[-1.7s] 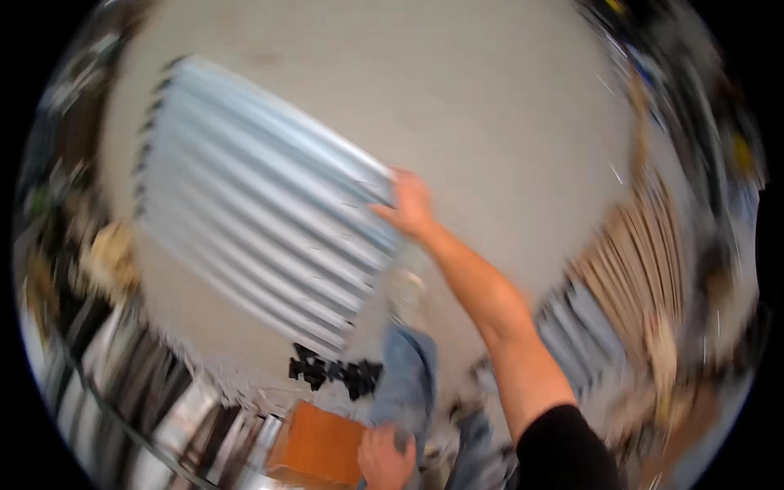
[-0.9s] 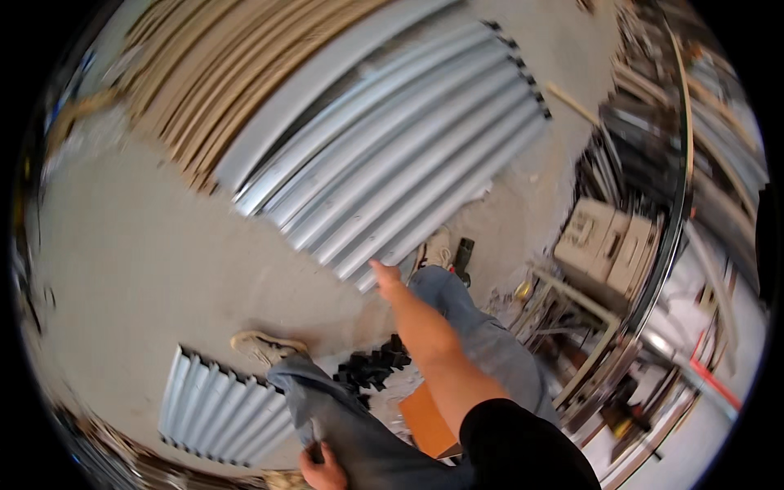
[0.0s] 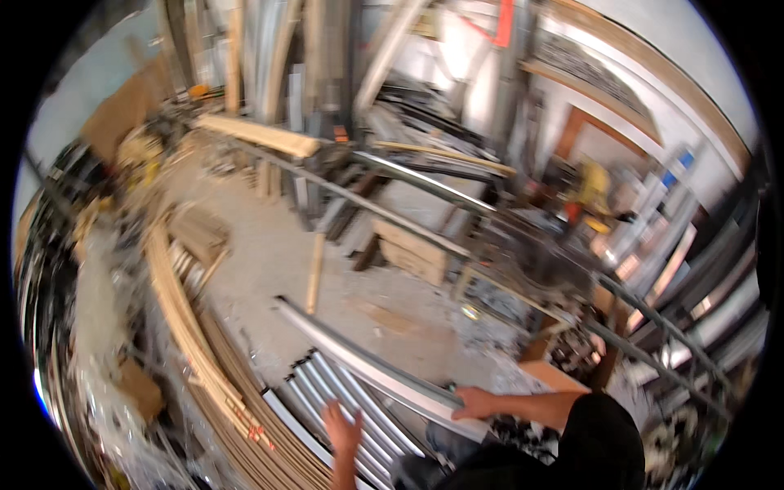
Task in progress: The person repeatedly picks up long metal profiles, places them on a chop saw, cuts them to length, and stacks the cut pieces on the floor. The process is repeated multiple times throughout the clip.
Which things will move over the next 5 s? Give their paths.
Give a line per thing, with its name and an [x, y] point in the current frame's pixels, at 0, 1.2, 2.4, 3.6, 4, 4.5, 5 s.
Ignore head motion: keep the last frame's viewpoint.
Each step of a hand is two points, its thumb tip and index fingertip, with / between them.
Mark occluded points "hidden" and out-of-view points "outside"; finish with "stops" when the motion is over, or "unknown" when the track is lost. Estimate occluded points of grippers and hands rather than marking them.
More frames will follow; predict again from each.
silver metal profile with black end cap: [374, 371] [429, 220] [451, 223] [455, 223] [456, 224] stops
left hand: [364, 417]/[343, 403] [403, 210]/[415, 200] [438, 220]/[447, 211] [482, 250]/[495, 227] [469, 241]/[479, 224] [460, 238]/[467, 228] [460, 238]/[465, 228]
right hand: [452, 418]/[452, 403] [465, 385]/[477, 398] [518, 375]/[528, 383] [616, 250]/[621, 255] [612, 245]/[620, 248] stops

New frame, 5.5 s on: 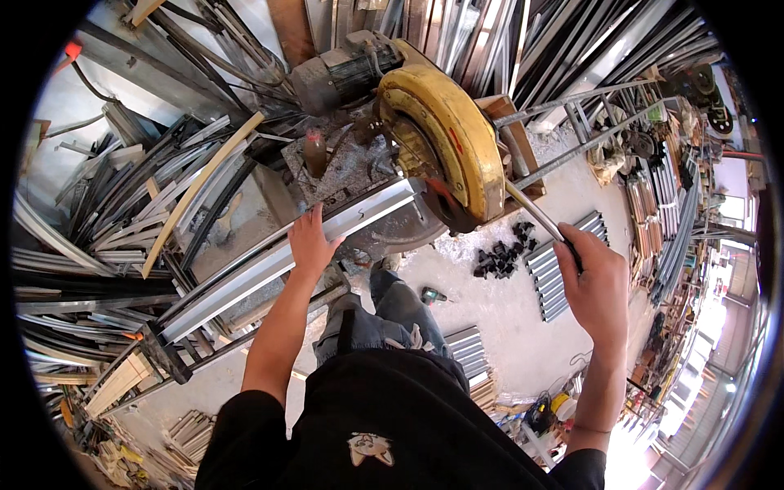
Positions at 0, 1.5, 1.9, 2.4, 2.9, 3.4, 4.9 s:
yellow chop saw head with handle: [443, 147] [389, 139] [389, 139] [392, 145] [389, 144] [388, 148] [407, 151]
left hand: [337, 240]/[317, 208] [310, 224]/[304, 197] [308, 224]/[298, 195] [308, 225]/[297, 195] [310, 229]/[299, 199] [313, 230]/[300, 199] [324, 238]/[304, 208]
right hand: [561, 249]/[564, 232] [490, 274]/[495, 249] [483, 270]/[488, 249] [478, 269]/[480, 250] [474, 268]/[478, 257] [464, 267]/[468, 255] [507, 279]/[516, 269]

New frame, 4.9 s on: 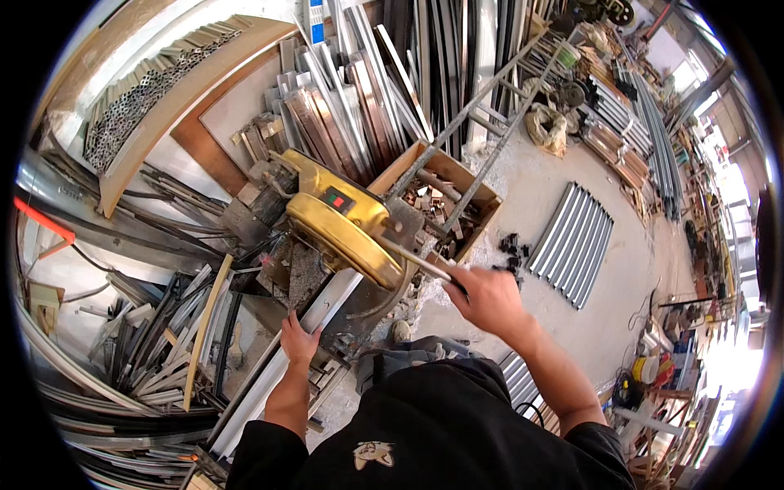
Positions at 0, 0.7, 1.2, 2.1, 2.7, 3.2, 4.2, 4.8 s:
silver metal profile with black end cap: [285, 359] [273, 369] [400, 383] [573, 401] [605, 356] [608, 281] [596, 281] [596, 281]
silver metal profile with black end cap: hidden hidden [483, 394] [483, 394] [483, 394] [483, 394] [483, 394] [445, 391]
yellow chop saw head with handle: [343, 230] [329, 209] [317, 216] stops
left hand: [318, 330]/[291, 311] [264, 396]/[247, 385] [361, 403]/[353, 387] [552, 406]/[567, 408] [530, 298]/[520, 290] [547, 322]/[534, 321] [546, 292]/[531, 295] [573, 213]/[569, 209]
right hand: [447, 288]/[454, 276] [465, 247]/[468, 226] [500, 437]/[497, 437] outside [574, 412]/[573, 411] [589, 316]/[591, 317] [553, 368]/[547, 370] [481, 353]/[476, 346]

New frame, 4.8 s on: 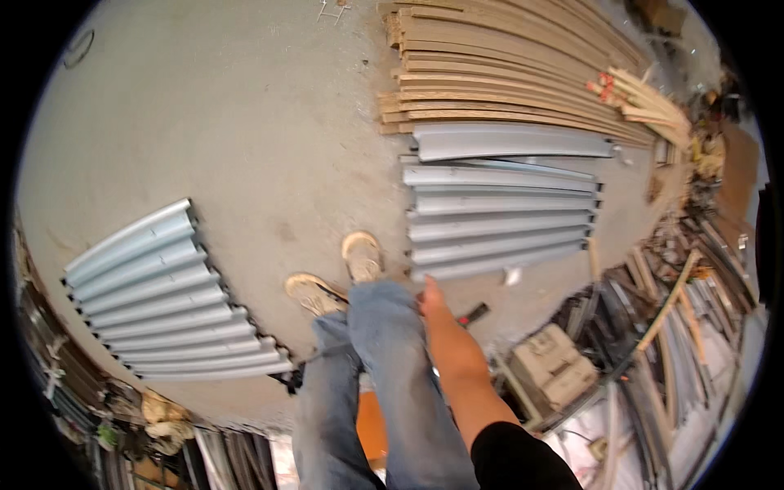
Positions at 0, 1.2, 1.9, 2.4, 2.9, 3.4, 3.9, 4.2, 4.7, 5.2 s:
silver metal profile with black end cap: [506, 263] [540, 433] [589, 446] [581, 382] [561, 391] [572, 409] [569, 407] [566, 405] [563, 416] [566, 413]
left hand: outside [479, 444]/[460, 394] [600, 427]/[595, 413] [588, 401]/[589, 397] [570, 403]/[567, 398] [570, 418]/[571, 423] [561, 417]/[561, 419] [567, 414]/[567, 415] [546, 434]/[546, 434] [550, 430]/[550, 432]
right hand: [431, 273]/[427, 281] [487, 473]/[483, 458] outside outside outside outside outside outside outside outside

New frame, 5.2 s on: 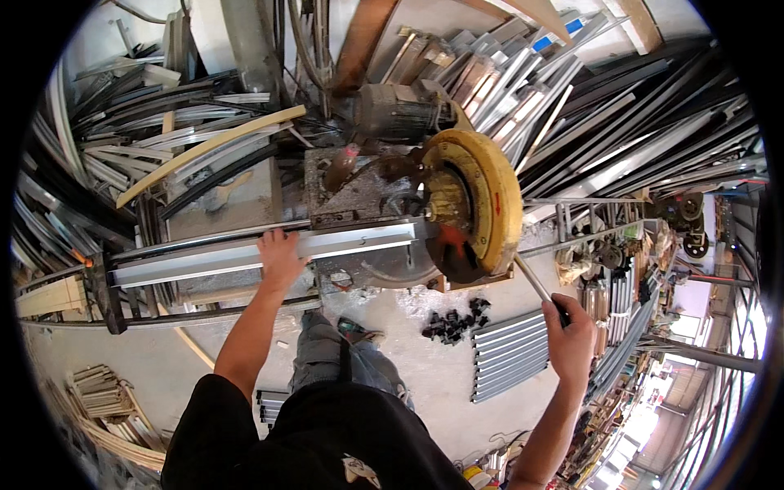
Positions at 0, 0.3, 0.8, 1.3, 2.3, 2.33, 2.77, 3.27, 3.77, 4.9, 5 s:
silver metal profile with black end cap: [261, 255] [264, 251] [275, 252] [272, 253] [272, 249] [274, 248] [360, 234] [369, 239] [379, 244] [333, 243] [309, 248]
yellow chop saw head with handle: [473, 201] [473, 200] [473, 206] [460, 223] [455, 221] [456, 221] [426, 198] [421, 197] [414, 197] stops
left hand: [308, 260]/[297, 231] [327, 252]/[323, 217] [323, 252]/[318, 218] [305, 256]/[317, 212] [298, 256]/[311, 211] [299, 256]/[312, 210] [290, 244]/[289, 212] [301, 249]/[306, 211] [298, 251]/[306, 205] [286, 247]/[284, 214] [292, 254]/[299, 207]
right hand: [549, 304]/[557, 300] [543, 309]/[550, 293] [532, 318]/[539, 299] [501, 334]/[510, 316] [499, 334]/[506, 318] [498, 336]/[505, 319] [458, 320]/[460, 321] [447, 317]/[453, 322] [440, 318]/[445, 322] [423, 324]/[424, 322] [435, 328]/[438, 327]

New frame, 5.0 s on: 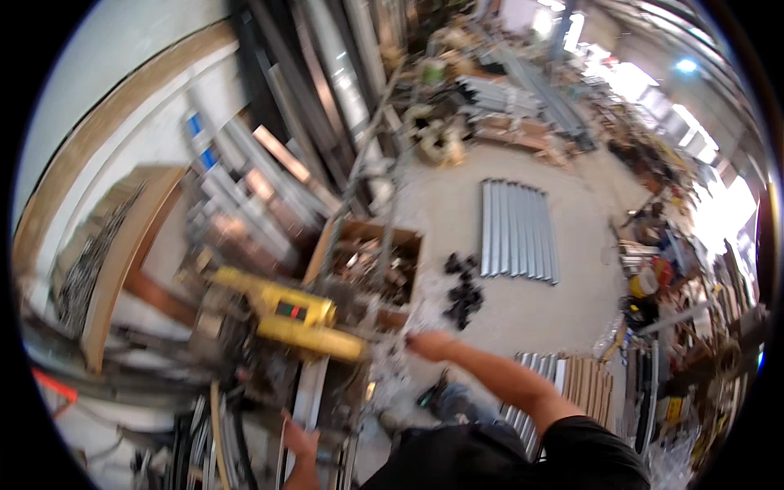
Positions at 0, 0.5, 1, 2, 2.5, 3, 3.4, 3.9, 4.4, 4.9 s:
silver metal profile with black end cap: [304, 423] [302, 464] [485, 378] [597, 277] [566, 235] [568, 257] [568, 257] hidden hidden hidden
silver metal profile with black end cap: hidden hidden [515, 407] [515, 407] [515, 407] [515, 407] [509, 415] [534, 417] [513, 395] outside
yellow chop saw head with handle: [303, 326] [266, 312] [248, 315] stops
left hand: [318, 431]/[282, 412] [311, 478]/[288, 472] [440, 426]/[424, 408] [570, 292]/[568, 281] [555, 288]/[547, 283] [551, 275]/[548, 272] [552, 274]/[549, 269] [549, 328]/[550, 326] [498, 379]/[494, 386] [432, 463]/outside
right hand: [408, 348]/[413, 341] [321, 302]/[333, 288] [528, 353]/[525, 335] [591, 338]/[596, 344] [559, 277]/[564, 275] [537, 320]/[532, 329] [496, 372]/[487, 371] [520, 351]/[515, 353] [513, 322]/[506, 321] [461, 427]/[432, 426]

